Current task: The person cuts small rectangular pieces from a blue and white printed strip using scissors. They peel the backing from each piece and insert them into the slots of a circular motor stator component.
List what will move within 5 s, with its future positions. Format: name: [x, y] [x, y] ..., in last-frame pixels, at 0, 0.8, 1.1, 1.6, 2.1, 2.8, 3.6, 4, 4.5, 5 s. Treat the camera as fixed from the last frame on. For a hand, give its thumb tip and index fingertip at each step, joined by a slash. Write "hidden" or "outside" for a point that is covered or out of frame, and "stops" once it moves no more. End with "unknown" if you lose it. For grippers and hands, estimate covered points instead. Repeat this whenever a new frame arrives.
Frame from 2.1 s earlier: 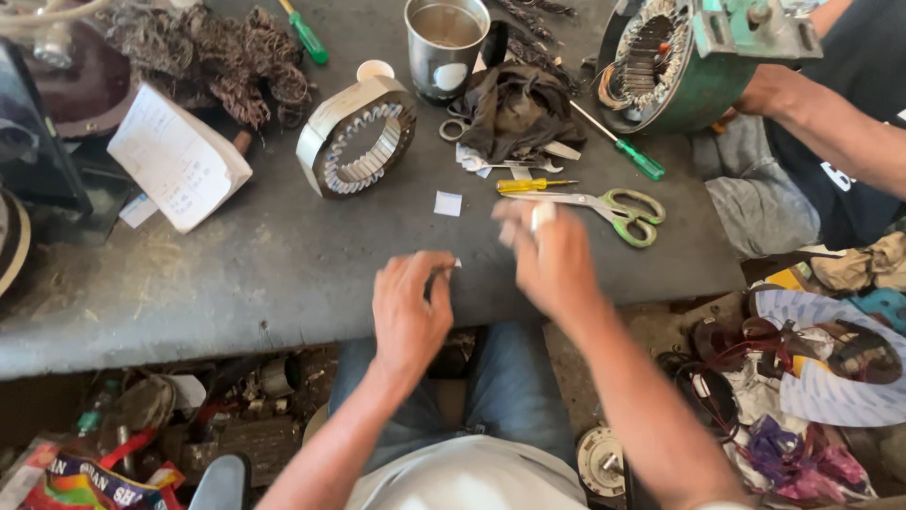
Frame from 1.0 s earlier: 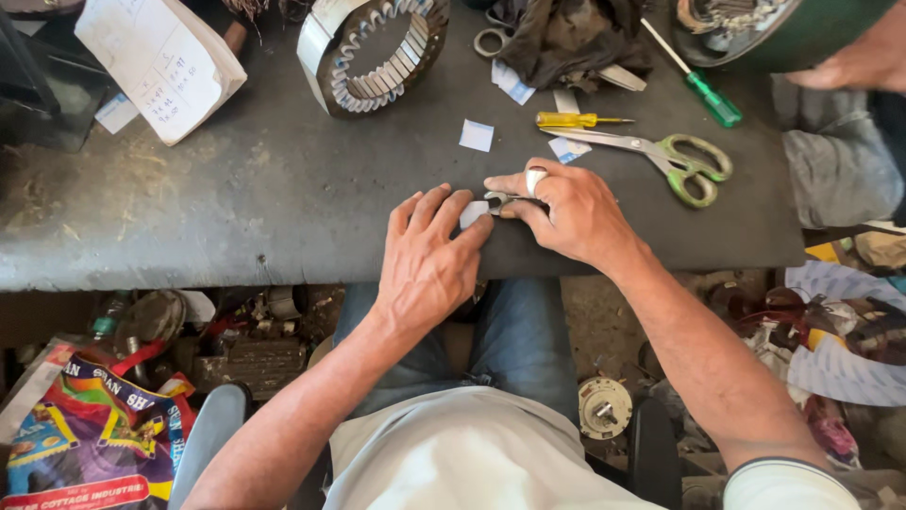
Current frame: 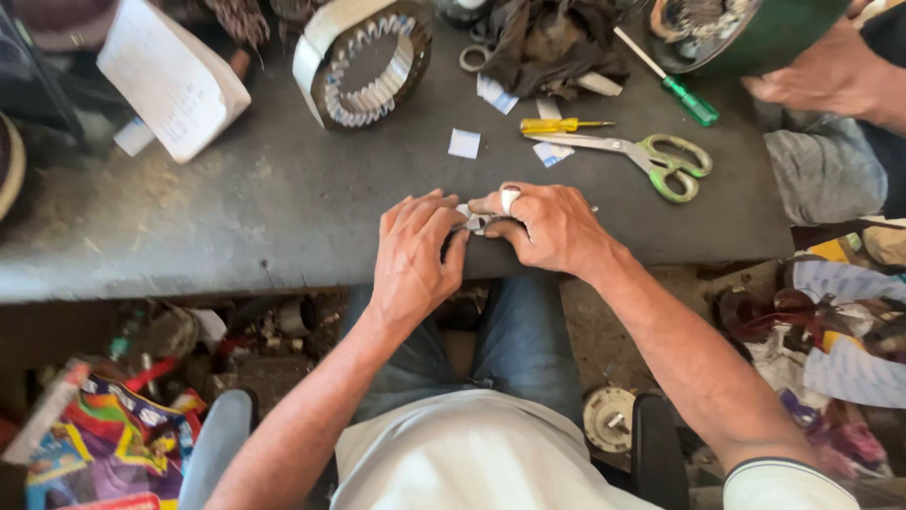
silver open-end wrench: [498, 220] [540, 184] [517, 190] [505, 178] [510, 203] [551, 178] [512, 187] [498, 179] [495, 201] [569, 172]
small blue and white paper piece: [466, 217] [471, 210] [469, 206] [468, 204] [473, 209] [458, 185] [441, 159] stops
small blue and white paper piece: [464, 143] [464, 143] [464, 143] [464, 143] [464, 143] [464, 143] [457, 208] [460, 205] [465, 206] [488, 201]
left hand: [462, 236]/[459, 218] [463, 230]/[477, 218] [456, 236]/[484, 212] [468, 240]/[481, 210] [465, 229]/[469, 214] [459, 163]/[467, 122] [449, 235]/[470, 211] [452, 234]/[477, 207] [454, 230]/[461, 207] [494, 220]/[482, 209]
right hand: [489, 228]/[472, 204] [522, 189]/[521, 159] [501, 201]/[490, 174] [490, 190]/[479, 174] [497, 209]/[482, 190] [536, 174]/[543, 147] [494, 192]/[489, 165] [486, 191]/[479, 167] [486, 204]/[472, 183] [552, 179]/[557, 146]

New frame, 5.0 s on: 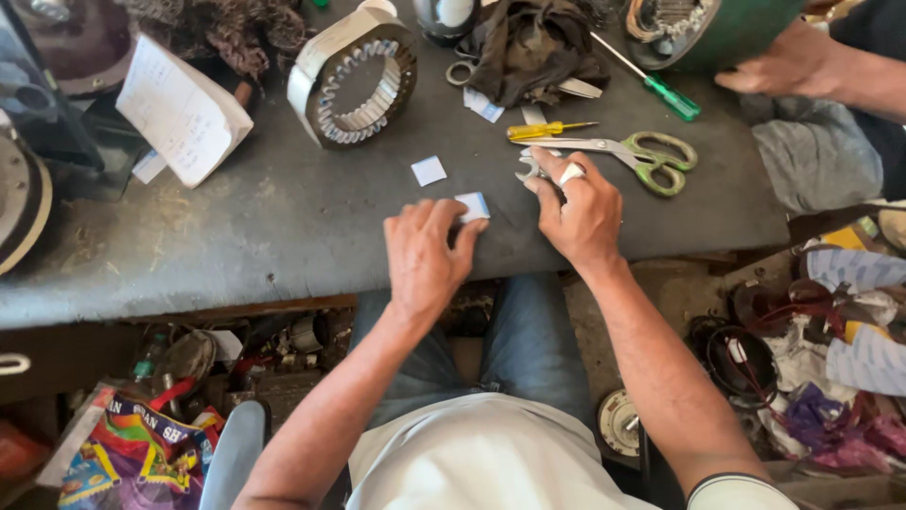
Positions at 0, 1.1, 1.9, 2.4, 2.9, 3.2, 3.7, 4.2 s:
silver open-end wrench: [544, 173] [495, 194] [489, 201] [476, 173] [514, 156] [553, 156] stops
small blue and white paper piece: [428, 170] [428, 170] [428, 170] [428, 170] [434, 172] [437, 182] [494, 171] [492, 165]
small blue and white paper piece: [471, 207] [455, 207] [454, 201] [448, 215] [448, 215] [453, 220] [525, 185] [516, 191]
left hand: [476, 224]/[464, 214] [460, 237]/[470, 209] [454, 241]/[450, 210] [431, 231]/[420, 207] [444, 226]/[426, 191] [421, 209]/[416, 177] [489, 165]/[483, 158] [500, 189]/[497, 184]
right hand: [529, 181]/[530, 149] [477, 199]/[465, 174] [480, 205]/[462, 186] [457, 175]/[450, 148] [498, 163]/[494, 133] [461, 230]/[458, 196] [523, 187]/[535, 159] [529, 182]/[524, 172]

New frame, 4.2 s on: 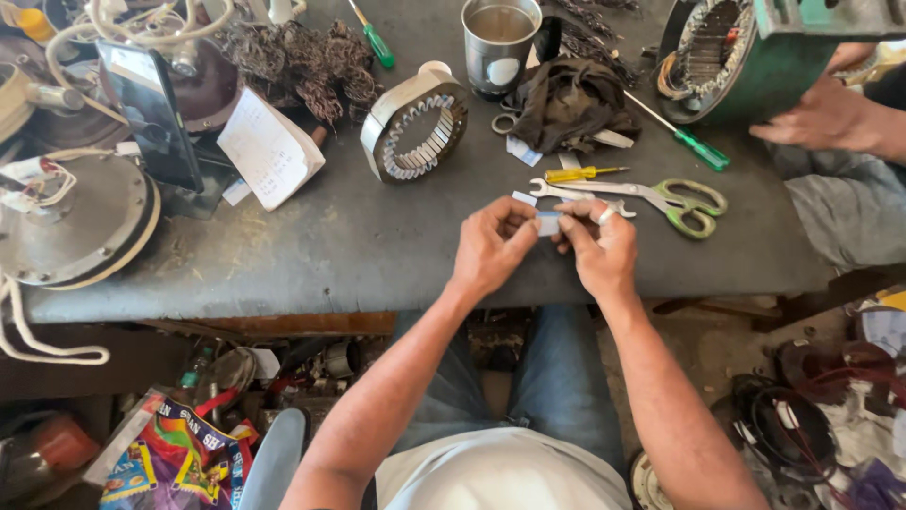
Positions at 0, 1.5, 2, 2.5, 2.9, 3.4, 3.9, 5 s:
circular slotted metal stator: [415, 126] [415, 126] [426, 122] [463, 213] stops
small blue and white paper piece: [548, 224] [556, 224] [556, 219] [503, 240] [492, 228] [479, 229] [477, 232] [468, 234]
left hand: [534, 223]/[531, 219] [540, 224]/[537, 222] [428, 67]/[426, 80] [447, 181]/[441, 194] stops
right hand: [561, 219]/[558, 209] [550, 237]/[555, 210] [550, 229]/[558, 207] [496, 247]/[507, 228] [483, 233]/[493, 221] [482, 243]/[481, 233] [484, 247]/[492, 240] [478, 234]/[483, 230]

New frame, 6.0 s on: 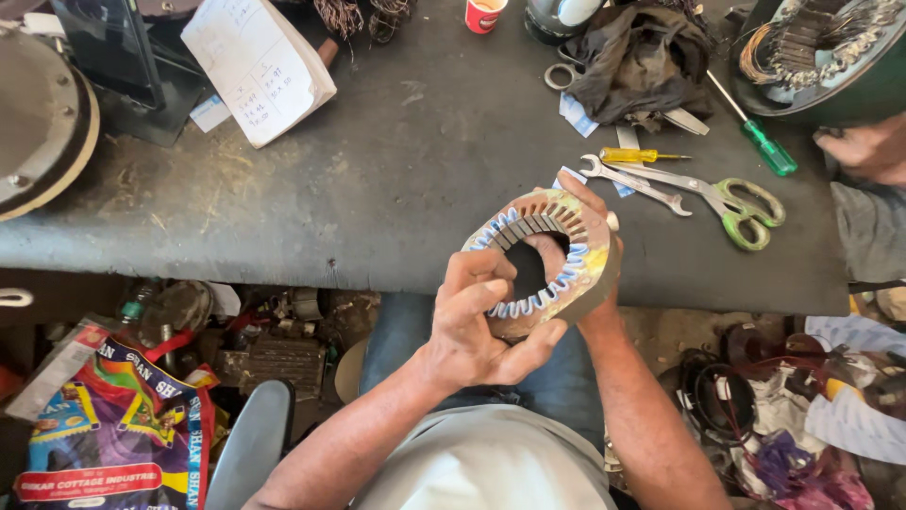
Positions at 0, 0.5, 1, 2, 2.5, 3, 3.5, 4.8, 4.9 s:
circular slotted metal stator: [539, 264] [524, 199] [515, 213] [520, 214] [520, 214] [520, 214] [520, 214] [535, 205] [533, 203]
small blue and white paper piece: [569, 177] hidden hidden [585, 207] [558, 320] [537, 310] [552, 268] [533, 221] [530, 220]
left hand: [554, 324]/[495, 286] [508, 170]/[464, 118] [505, 179]/[517, 161] [476, 196]/[429, 149] [548, 323]/[547, 310] [518, 304]/[520, 307] [497, 256]/[496, 248] [521, 169]/[506, 135] [519, 169]/[504, 135]
right hand: [535, 235]/[554, 197] [527, 225]/[572, 149] [519, 231]/[572, 165] [608, 217]/[618, 198] [582, 307]/[582, 305] [546, 337]/[551, 299] [557, 285]/[567, 259] [530, 230]/[547, 216] [527, 234]/[548, 227]

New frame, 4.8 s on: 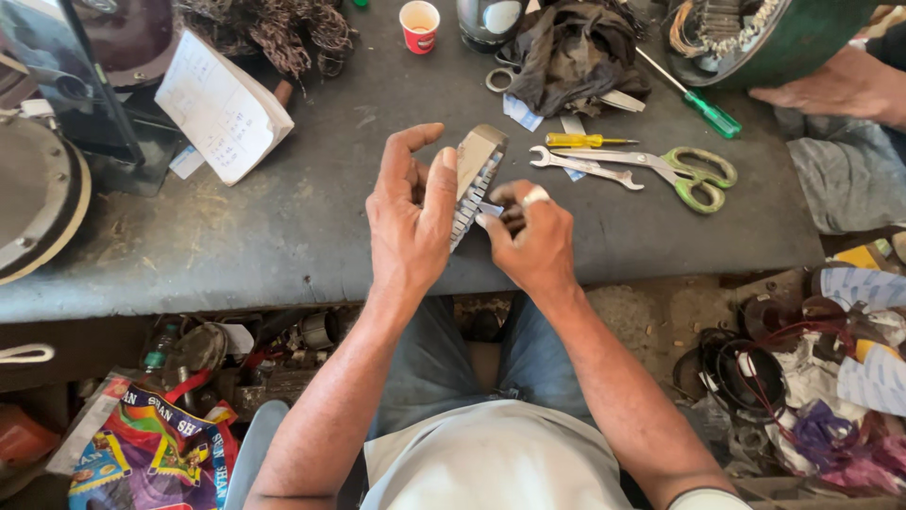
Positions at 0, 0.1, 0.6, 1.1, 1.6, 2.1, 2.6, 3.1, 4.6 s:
circular slotted metal stator: [470, 187] [467, 186] [462, 187] [463, 190] [449, 199] [460, 202] [453, 199] [491, 210] [466, 201]
left hand: [448, 156]/[434, 129] [446, 156]/[432, 129] [445, 157]/[450, 142] [444, 158]/[450, 140] [408, 145]/[417, 126] [442, 190]/[452, 180] [434, 162]/[441, 160] [491, 280]/[461, 223] [449, 191]/[454, 181]
right hand: [486, 217]/[498, 201] [481, 220]/[499, 211] [490, 219]/[498, 209] [481, 212]/[489, 205] [491, 210]/[498, 189] [463, 258]/[467, 221] [476, 248]/[482, 213] [488, 217]/[518, 144] [488, 200]/[487, 148]

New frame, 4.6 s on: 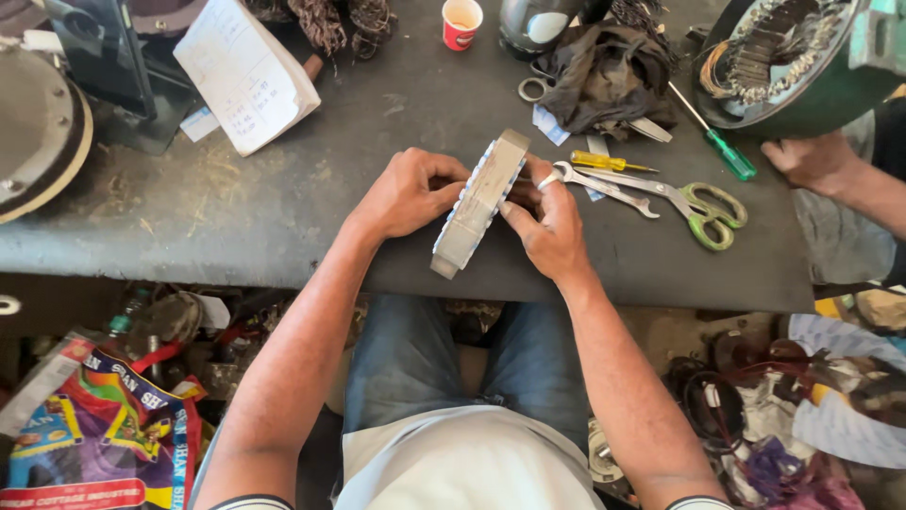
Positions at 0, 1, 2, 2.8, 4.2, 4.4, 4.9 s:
circular slotted metal stator: [480, 203] [469, 200] [505, 203] [516, 223] [470, 200] stops
left hand: [465, 190]/[471, 181] [462, 190]/[459, 179] [446, 180]/[449, 154] [507, 288]/[477, 234] [471, 192]/[469, 177] [462, 191]/[462, 187] [463, 194]/[463, 189]
right hand: [502, 205]/[509, 152] [507, 206]/[513, 149] [510, 204]/[519, 164] [543, 225]/[546, 197] [506, 219]/[507, 211] stops

